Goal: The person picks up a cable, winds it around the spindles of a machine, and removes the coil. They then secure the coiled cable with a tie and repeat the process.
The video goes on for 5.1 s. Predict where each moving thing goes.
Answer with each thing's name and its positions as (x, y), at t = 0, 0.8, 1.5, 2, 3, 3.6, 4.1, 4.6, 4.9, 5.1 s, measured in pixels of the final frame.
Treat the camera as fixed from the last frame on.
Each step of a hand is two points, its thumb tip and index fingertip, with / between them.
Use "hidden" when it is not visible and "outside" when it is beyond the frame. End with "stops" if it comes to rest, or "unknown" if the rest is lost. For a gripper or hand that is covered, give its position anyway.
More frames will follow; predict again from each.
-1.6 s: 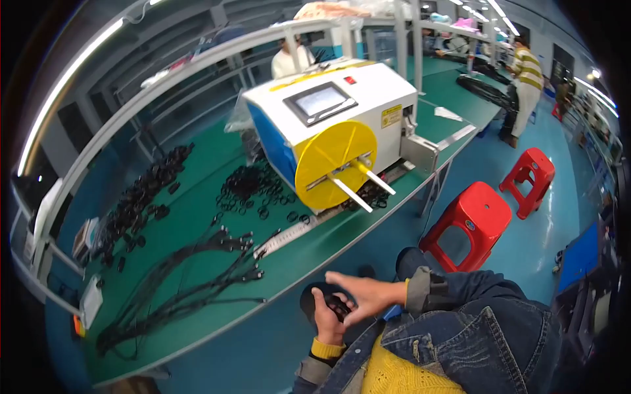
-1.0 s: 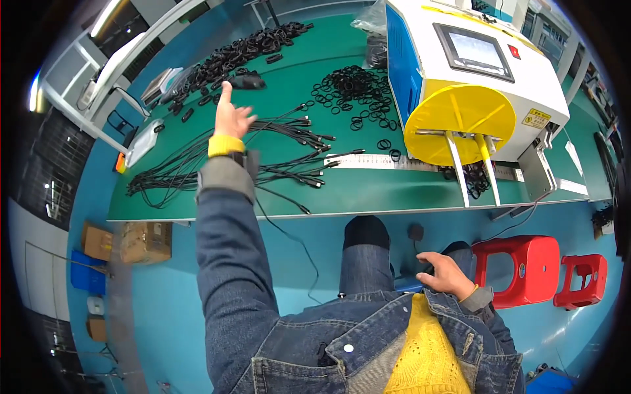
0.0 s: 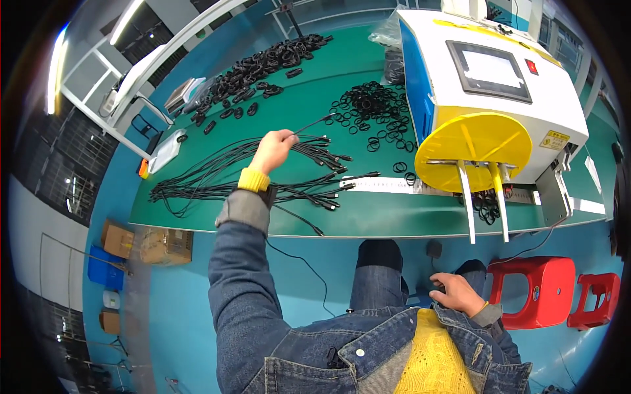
black cable: (254, 149) (500, 260) (471, 176) (454, 164) (477, 191) (489, 203) (481, 199) (482, 200) (486, 206) (498, 206)
yellow winding disc with spindles: (473, 154) (473, 154) (473, 154) (473, 154) (482, 155) (486, 157) (472, 153) stops
left hand: (293, 138)/(294, 140) (483, 268)/(478, 264) (468, 181)/(467, 177) (445, 174)/(441, 169) (447, 208)/(449, 196) (484, 214)/(493, 193) (465, 214)/(460, 183) (474, 212)/(475, 173) (481, 224)/(480, 206) (486, 224)/(482, 210)
right hand: (433, 294)/(434, 278) (512, 259)/(524, 243) (490, 190)/(496, 185) (500, 222)/(502, 229) (476, 260)/(478, 264) (479, 224)/(486, 226) (475, 215)/(509, 174) (477, 216)/(502, 170) (473, 213)/(490, 187) (489, 208)/(501, 188)

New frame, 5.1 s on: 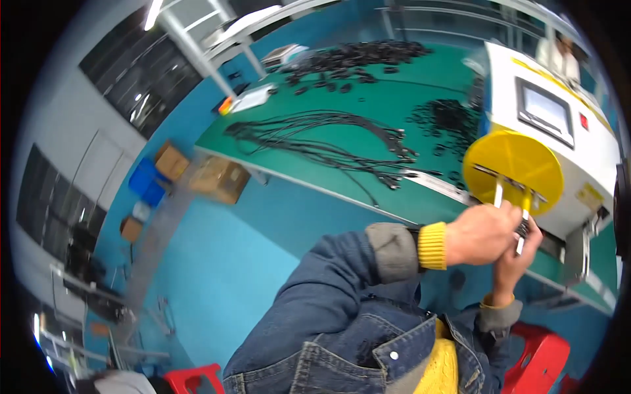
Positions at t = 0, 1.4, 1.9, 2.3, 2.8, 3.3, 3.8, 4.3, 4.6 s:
black cable: (522, 229) (451, 293) (439, 307) (435, 278) (433, 283) (434, 283) (442, 272) (464, 238) (457, 232)
black elastic band: hidden hidden hidden hidden hidden hidden (514, 247) (496, 242) (474, 248)
left hand: (507, 239)/(507, 225) (449, 313)/(448, 298) (439, 328)/(435, 317) (443, 290)/(434, 297) (447, 288)/(436, 296) (435, 301)/(432, 299) (448, 286)/(442, 285) (476, 240)/(473, 243) (470, 240)/(468, 236)
right hand: (514, 228)/(529, 215) (451, 291)/(459, 286) (445, 300)/(447, 298) (443, 276)/(447, 274) (444, 282)/(449, 281) (436, 286)/(440, 277) (515, 249)/(517, 247) (497, 250)/(499, 247) (478, 258)/(477, 256)

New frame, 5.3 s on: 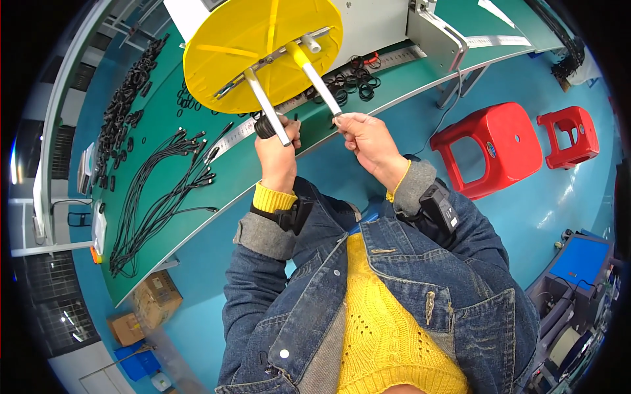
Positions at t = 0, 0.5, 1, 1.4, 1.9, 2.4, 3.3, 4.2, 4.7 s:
black cable: (270, 127) (280, 122) (277, 165) (309, 185) (312, 190) (246, 177) (157, 162) hidden hidden
black cable: hidden hidden hidden hidden hidden hidden hidden (312, 178) (274, 80)
black elastic band: (336, 121) (339, 130) (314, 185) (322, 159) (325, 183) hidden hidden hidden hidden
left hand: (294, 121)/(287, 122) (300, 125)/(292, 121) (303, 166)/(299, 160) (330, 201)/(325, 196) (334, 203)/(331, 184) (341, 195)/(337, 184) (138, 171)/(166, 161) (296, 191)/(298, 188) (260, 94)/(258, 89)
right hand: (337, 119)/(333, 122) (341, 127)/(338, 131) (319, 185)/(311, 190) (331, 175)/(318, 161) (324, 199)/(320, 186) (303, 191)/(320, 177) (362, 200)/(366, 206) (353, 170)/(338, 159) (330, 74)/(328, 62)

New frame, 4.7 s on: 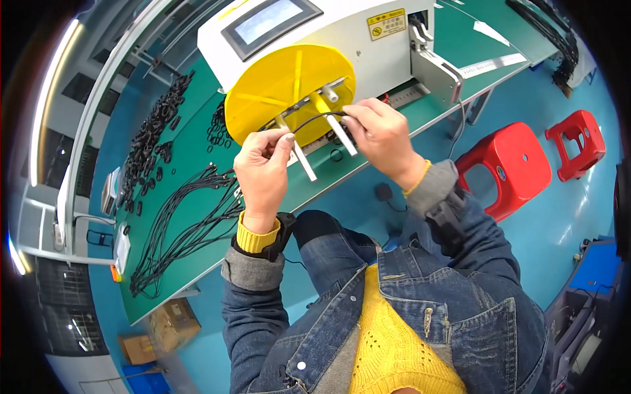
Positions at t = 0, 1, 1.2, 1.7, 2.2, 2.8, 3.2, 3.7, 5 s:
black cable: (301, 125) (294, 132) (307, 128) (318, 134) (314, 132) (320, 136) (325, 138) (333, 143) (350, 239)
left hand: (289, 137)/(288, 132) (279, 160)/(274, 147) (284, 165)/(279, 151) (310, 152)/(303, 130) (327, 155)/(317, 156) (317, 153)/(288, 114) (323, 151)/(303, 126) (335, 159)/(319, 157) (363, 252)/(361, 251)
right hand: (347, 119)/(345, 109) (383, 166)/(384, 164) unknown

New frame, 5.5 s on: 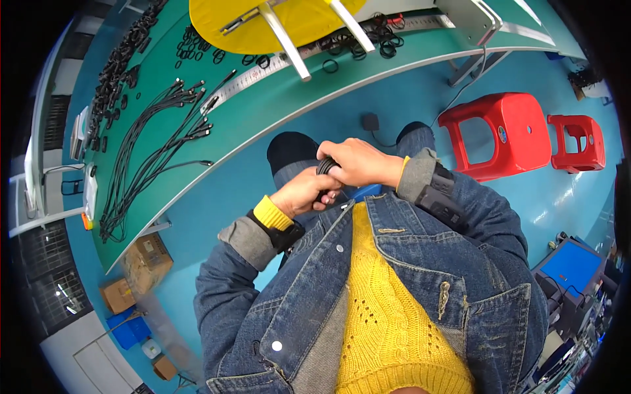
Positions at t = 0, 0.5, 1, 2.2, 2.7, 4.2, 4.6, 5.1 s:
black cable: (326, 169) (287, 131) (311, 145) (318, 158) hidden hidden hidden hidden
black cable: hidden hidden hidden hidden (216, 99) (335, 134) (362, 124) (292, 16)
black elastic band: (329, 66) (310, 108) (338, 158) hidden hidden hidden hidden hidden
left hand: (337, 183)/(338, 185) (309, 131)/(313, 129) (328, 148)/(330, 150) (326, 171)/(320, 171) (217, 108)/(211, 95) (323, 149)/(335, 130) (377, 134)/(387, 112) (278, 27)/(278, 22)
right hand: (330, 166)/(328, 158) (318, 107)/(322, 106) (351, 160)/(341, 161) (316, 165)/(324, 153) (331, 175)/(335, 171) (351, 134)/(342, 109) (396, 129)/(382, 102) (343, 12)/(348, 6)

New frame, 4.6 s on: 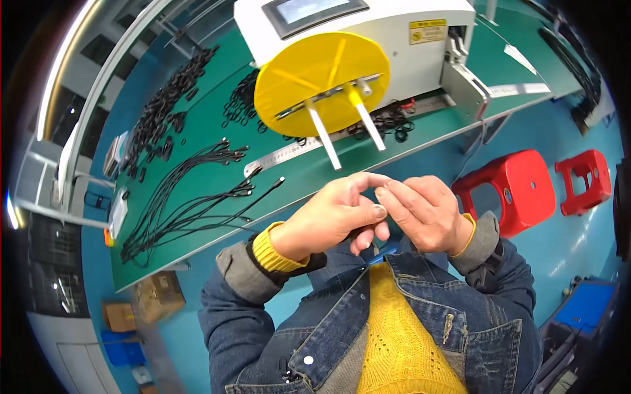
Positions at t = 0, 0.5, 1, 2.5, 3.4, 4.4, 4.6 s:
black cable: (375, 202) (328, 109) (316, 108) (357, 126) (350, 122) (373, 195) (357, 220)
left hand: (384, 210)/(393, 192) (317, 119)/(317, 114) (299, 128)/(299, 117) (354, 133)/(350, 128) (349, 137)/(337, 113) (374, 202)/(363, 200) (358, 199)/(364, 205)
right hand: (400, 205)/(388, 186) (365, 106)/(369, 100) (376, 126)/(385, 131) (365, 142)/(371, 146) (351, 142)/(359, 94) (375, 197)/(385, 185) (364, 211)/(369, 201)

